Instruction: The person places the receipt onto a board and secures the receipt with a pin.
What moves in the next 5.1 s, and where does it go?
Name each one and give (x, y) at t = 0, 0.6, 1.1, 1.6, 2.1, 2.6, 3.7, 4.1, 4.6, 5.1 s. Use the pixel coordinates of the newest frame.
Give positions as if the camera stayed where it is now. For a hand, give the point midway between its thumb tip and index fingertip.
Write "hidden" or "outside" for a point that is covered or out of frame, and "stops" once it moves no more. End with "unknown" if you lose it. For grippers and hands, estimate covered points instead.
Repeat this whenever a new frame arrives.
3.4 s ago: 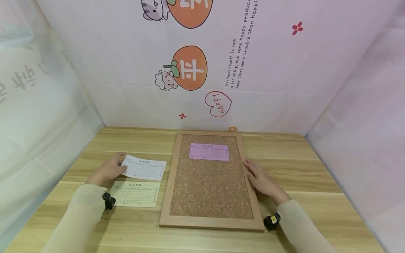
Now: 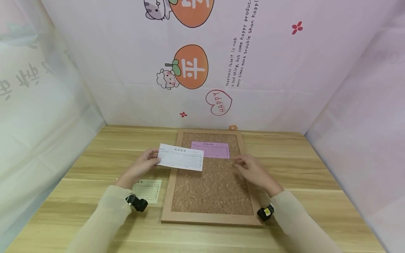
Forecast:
white receipt: (181, 157) (194, 158) (201, 160) (203, 160) (208, 163) (209, 166) (210, 169) stops
left hand: (164, 155) (177, 155) (184, 156) (186, 157) (191, 161) (194, 166) stops
right hand: (237, 162) (228, 162) (223, 164) (227, 165) (231, 166) (233, 167) stops

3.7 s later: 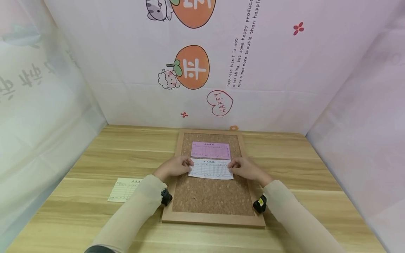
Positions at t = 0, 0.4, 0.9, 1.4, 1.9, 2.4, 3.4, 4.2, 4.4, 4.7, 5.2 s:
right hand: (233, 169) (233, 169) (233, 169) (233, 170) (233, 170) (236, 169) (257, 161) (266, 169) stops

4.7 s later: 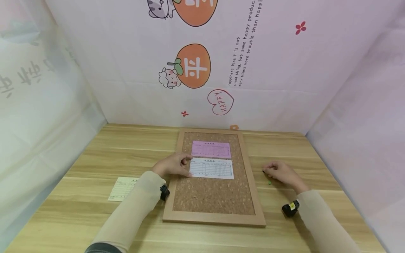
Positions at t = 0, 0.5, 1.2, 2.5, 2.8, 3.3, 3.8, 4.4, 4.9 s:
black push pin: (263, 171) (264, 170) (260, 167) (225, 160) (218, 159) (211, 159) stops
right hand: (267, 170) (268, 170) (265, 168) (229, 160) (222, 159) (215, 158) stops

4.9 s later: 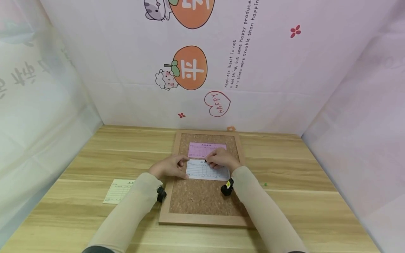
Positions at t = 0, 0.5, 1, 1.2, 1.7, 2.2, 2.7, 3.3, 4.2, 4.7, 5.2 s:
right hand: (210, 160) (210, 161) (210, 161) (210, 161) (210, 161) (211, 159) (218, 160) (231, 166) (246, 173) stops

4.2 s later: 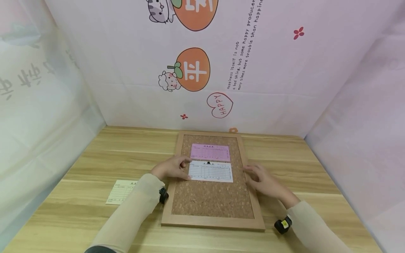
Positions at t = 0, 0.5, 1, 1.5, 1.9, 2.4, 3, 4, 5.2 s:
yellow receipt: (122, 191) (122, 191) (122, 191) (122, 191) (122, 191) (122, 191) (122, 191) (135, 193) (134, 192)
left hand: (194, 170) (194, 170) (194, 167) (186, 171) (171, 172) (149, 176) (130, 181) (125, 188) (126, 189)

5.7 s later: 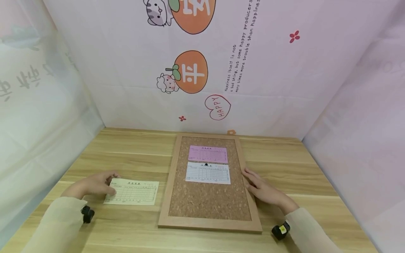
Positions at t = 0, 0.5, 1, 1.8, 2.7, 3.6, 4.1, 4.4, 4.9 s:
yellow receipt: (132, 192) (132, 192) (133, 191) (135, 185) (147, 177) (171, 170) (183, 172) (190, 173) (195, 175)
left hand: (121, 188) (121, 185) (121, 182) (126, 173) (133, 163) (156, 160) (169, 163) (177, 165) (182, 166)

